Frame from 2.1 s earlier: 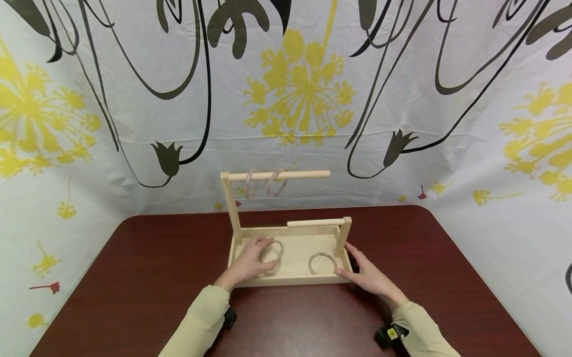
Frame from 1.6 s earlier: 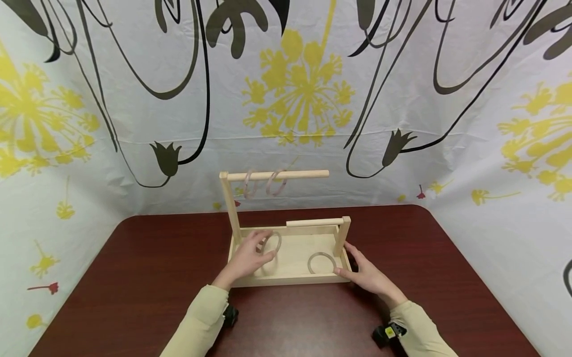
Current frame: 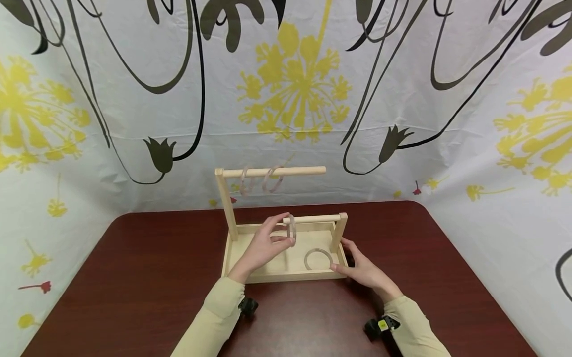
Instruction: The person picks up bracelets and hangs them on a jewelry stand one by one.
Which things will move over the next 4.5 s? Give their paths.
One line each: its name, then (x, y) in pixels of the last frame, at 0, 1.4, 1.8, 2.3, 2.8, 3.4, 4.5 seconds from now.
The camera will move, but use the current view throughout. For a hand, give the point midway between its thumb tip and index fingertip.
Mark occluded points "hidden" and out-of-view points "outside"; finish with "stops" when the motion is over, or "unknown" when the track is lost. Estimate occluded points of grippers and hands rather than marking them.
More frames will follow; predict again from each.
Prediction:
pale pink bangle bracelet: (292, 229) (309, 225) (313, 224) (320, 225) (326, 225) stops
left hand: (298, 227) (315, 223) (318, 223) (326, 223) (332, 223) (331, 222) (298, 223)

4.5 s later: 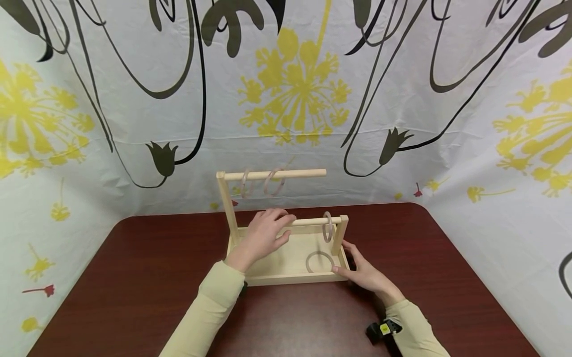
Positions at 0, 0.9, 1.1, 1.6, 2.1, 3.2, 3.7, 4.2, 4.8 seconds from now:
pale pink bangle bracelet: (320, 263) (320, 263) (320, 263) (320, 263) (320, 263) (320, 263) (320, 262) (319, 262) (308, 261)
left hand: (299, 225) (287, 236) (289, 242) (293, 250) (300, 255) (322, 259) (324, 259) (325, 263) (314, 262)

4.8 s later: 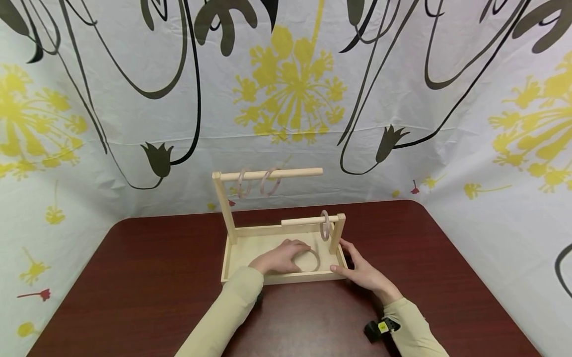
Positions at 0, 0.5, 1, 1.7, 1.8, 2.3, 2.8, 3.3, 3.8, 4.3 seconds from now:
pale pink bangle bracelet: (306, 260) (293, 261) (280, 261) (274, 261) (275, 261) (272, 258) (269, 254) (270, 248) (272, 242) (278, 230)
left hand: (312, 261) (299, 260) (285, 261) (282, 259) (283, 259) (282, 257) (279, 251) (281, 244) (281, 238) (284, 228)

